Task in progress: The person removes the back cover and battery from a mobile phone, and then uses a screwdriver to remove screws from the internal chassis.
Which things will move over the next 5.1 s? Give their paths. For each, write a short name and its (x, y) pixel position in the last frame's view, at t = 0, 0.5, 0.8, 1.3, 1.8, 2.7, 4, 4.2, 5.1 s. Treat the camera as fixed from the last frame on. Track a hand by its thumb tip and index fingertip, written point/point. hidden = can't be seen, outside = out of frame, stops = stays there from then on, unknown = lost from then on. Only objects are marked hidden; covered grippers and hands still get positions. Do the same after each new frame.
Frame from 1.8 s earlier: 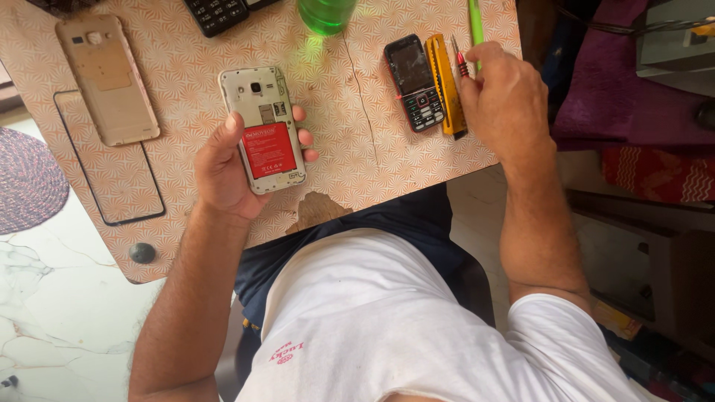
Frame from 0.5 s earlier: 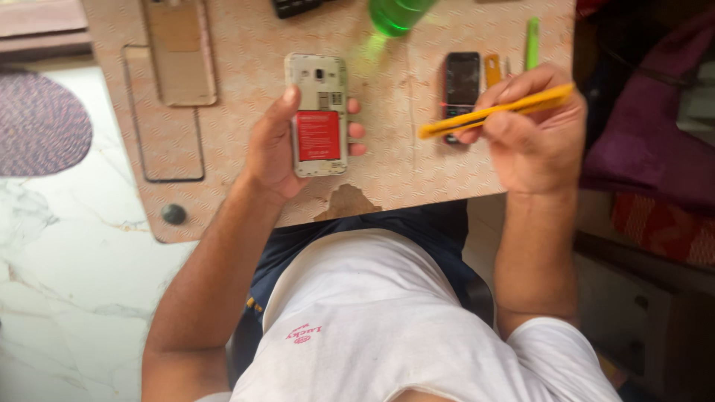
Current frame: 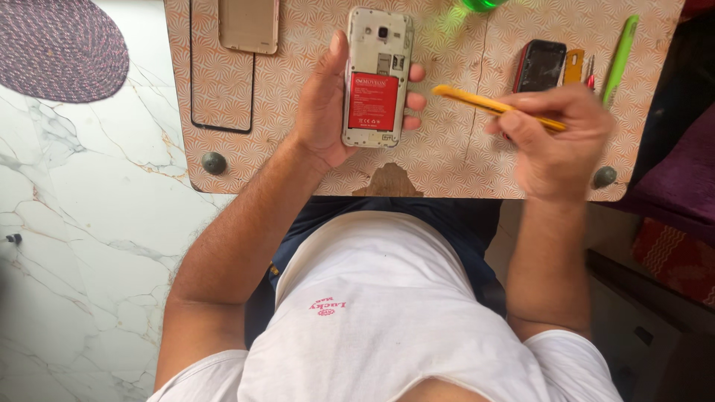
white smartphone with open back: (377, 78) (373, 75) (375, 75) (379, 78) (375, 77) (372, 69) (387, 83) (388, 84) (395, 90)
red phone battery: (373, 102) (369, 100) (371, 99) (374, 101) (372, 99) (381, 84) (502, 147) (478, 147) (481, 132)
yellow plastic pry tool: (499, 107) (574, 86) (583, 77) (567, 86) stops
left hand: (327, 38)/(404, 42) (318, 40)/(400, 37) (320, 41)/(403, 37) (323, 44)/(403, 41) (334, 48)/(395, 51) (334, 38)/(394, 57) (353, 45)/(409, 60) (354, 45)/(410, 61) (352, 51)/(420, 66)
right hand: (510, 112)/(521, 107) (578, 96)/(588, 106) (586, 100)/(588, 82) (403, 128)/(408, 120) (385, 126)/(387, 116) (384, 113)/(397, 111) (494, 154)/(513, 145) (481, 150)/(496, 150) (487, 151)/(488, 150)

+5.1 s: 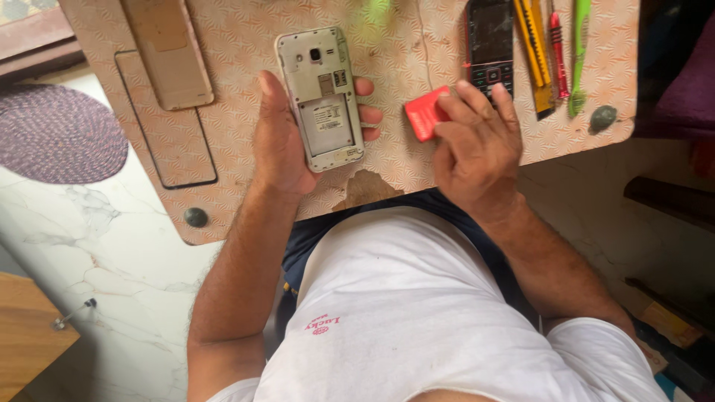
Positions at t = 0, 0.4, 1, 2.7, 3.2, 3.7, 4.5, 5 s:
white smartphone with open back: (320, 99) (325, 95) (313, 87) (334, 92) (343, 88) (321, 65) (312, 56) (292, 47)
red phone battery: (428, 113) (440, 98) stops
left hand: (254, 81)/(342, 63) (264, 73)/(342, 53) (242, 70)/(329, 71) (312, 67)/(349, 78) (319, 74)/(350, 71) (309, 66)/(322, 40) (303, 63)/(306, 21) (281, 59)/(280, 12)
right hand: (445, 128)/(443, 128) (476, 96)/(509, 62) (501, 38)/(550, 18) (398, 137)/(434, 81) outside outside (412, 20)/(419, 24) (449, 17)/(457, 14)

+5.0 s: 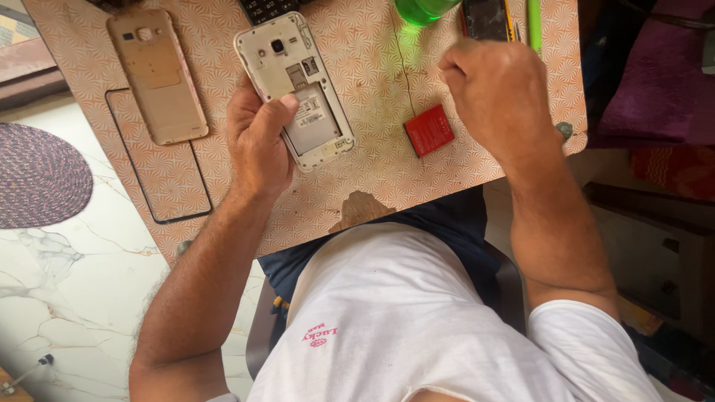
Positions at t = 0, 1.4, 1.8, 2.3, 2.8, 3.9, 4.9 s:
white smartphone with open back: (295, 92) (349, 113) (355, 115) (357, 119) (354, 120) (357, 126) (350, 130)
red precision screwdriver: (529, 71) (529, 71) (529, 71) (529, 71) (529, 71) (521, 66) (462, 100)
left hand: (286, 102)/(284, 61) (351, 136)/(343, 95) (354, 139)/(346, 98) (310, 110)/(339, 96) (321, 117)/(339, 95) (345, 129)/(326, 65) (336, 134)/(313, 73)
right hand: (434, 66)/(440, 64) (391, 149)/(384, 130) (394, 152)/(387, 134) (397, 156)/(390, 137) (394, 156)/(388, 137) (519, 102)/(535, 74) (455, 113)/(465, 89)

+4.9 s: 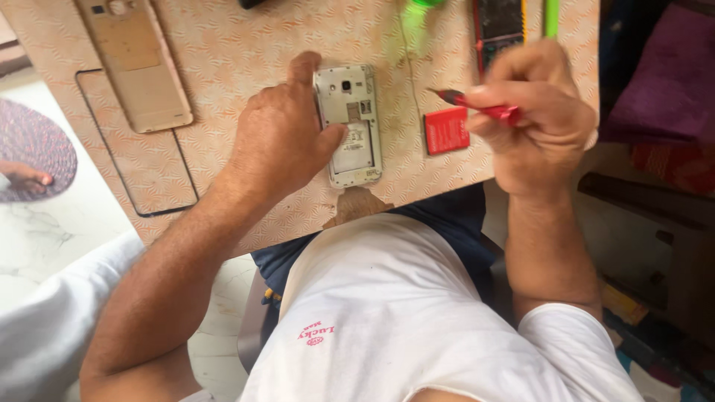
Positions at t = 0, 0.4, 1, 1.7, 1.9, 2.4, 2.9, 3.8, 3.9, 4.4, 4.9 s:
white smartphone with open back: (350, 125) (350, 121) (346, 119) (345, 119) (345, 121) (347, 126) (346, 128) (337, 137) (335, 141) (333, 139) (341, 127)
red precision screwdriver: (478, 104) (366, 50) (331, 42) (334, 39) (328, 51) (296, 72) (281, 86) (266, 99) (262, 104) (278, 103) (475, 67)
left hand: (335, 128)/(312, 60) (345, 127)/(304, 92) (346, 125)/(301, 100) (345, 130)/(295, 101) (343, 134)/(294, 100) (343, 138)/(294, 100) (343, 140)/(293, 99) (325, 125)/(313, 62) (321, 126)/(319, 62) (313, 121)/(300, 66) (337, 125)/(322, 57)
right hand: (471, 118)/(482, 92) (381, 63)/(414, 17) (360, 52)/(393, 21) (363, 45)/(397, 17) (353, 59)/(385, 26) (325, 71)/(350, 56) (320, 84)/(315, 67) (296, 100)/(300, 85) (301, 102)/(303, 90) (298, 98)/(306, 66) (465, 80)/(475, 36)

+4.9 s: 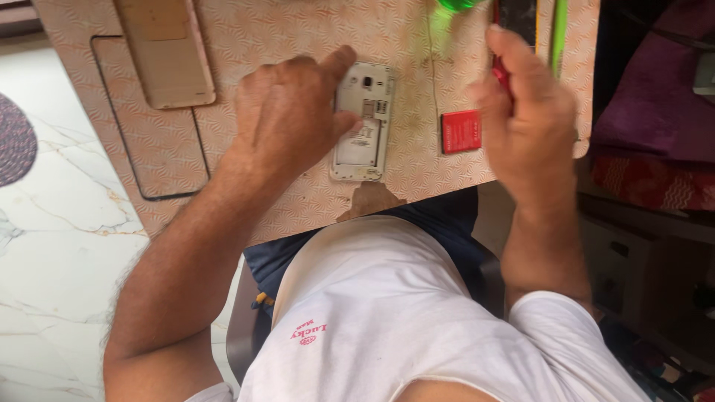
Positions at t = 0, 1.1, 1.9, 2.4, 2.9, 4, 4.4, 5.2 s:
white smartphone with open back: (362, 122) (335, 121) (328, 121) stops
red precision screwdriver: (499, 69) (445, 107) (439, 68) (401, 53) (456, 58) (387, 68) (416, 65) (399, 60)
gold phone back cover: (165, 45) (165, 45) (165, 45) (166, 20) (373, 109) (342, 73) (330, 69) (337, 75)
left hand: (355, 121)/(347, 57) (316, 121)/(295, 58) outside outside (360, 84)/(357, 34) (326, 55)/(316, 3) (312, 53)/(300, 6) (321, 58)/(309, 13)
right hand: (482, 84)/(494, 46) (442, 105)/(434, 79) (436, 70)/(446, 70) (425, 49)/(425, 50) (439, 65)/(446, 57) (420, 65)/(418, 63) (429, 69)/(433, 62) (430, 67)/(431, 63)

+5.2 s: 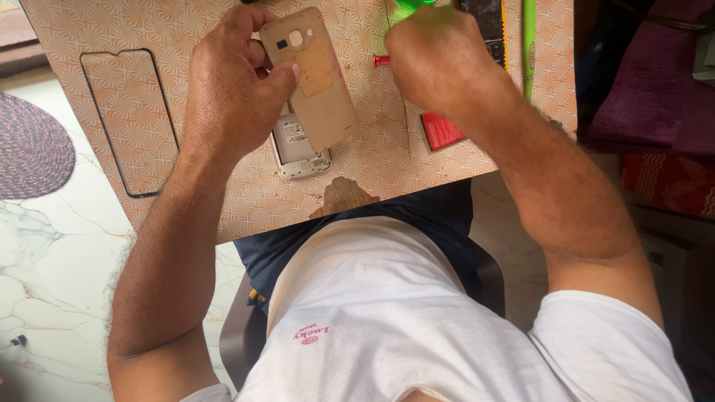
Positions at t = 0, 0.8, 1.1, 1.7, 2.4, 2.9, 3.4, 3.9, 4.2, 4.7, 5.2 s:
white smartphone with open back: (295, 132) (295, 132) (295, 132) (295, 132) (283, 125) (272, 120) (280, 122) (274, 122) (275, 122) (274, 122) (276, 132)
red precision screwdriver: (383, 60) (414, 63) (438, 71) (448, 118) (370, 104) (324, 76) (287, 45) (261, 47) (264, 47) (250, 57) (219, 73)
gold phone back cover: (309, 80) (348, 76) (401, 64) (386, 50) stops
left hand: (290, 65)/(275, 22) (329, 58)/(318, 24) (380, 46)/(364, 15) (283, 141)/(267, 61) (284, 176)/(264, 61) (285, 186)/(238, 47) (286, 191)/(248, 71) (284, 192)/(245, 73) (287, 195)/(244, 74) (293, 184)/(243, 74) (288, 176)/(248, 78)
right hand: (415, 65)/(416, 61) (419, 71)/(430, 58) (441, 79)/(441, 70) (443, 156)/(454, 106) (327, 120)/(340, 102) (323, 81)/(352, 51) (287, 51)/(315, 18) (262, 52)/(287, 18) (264, 52)/(289, 17) (251, 61)/(269, 27) (227, 90)/(220, 53)

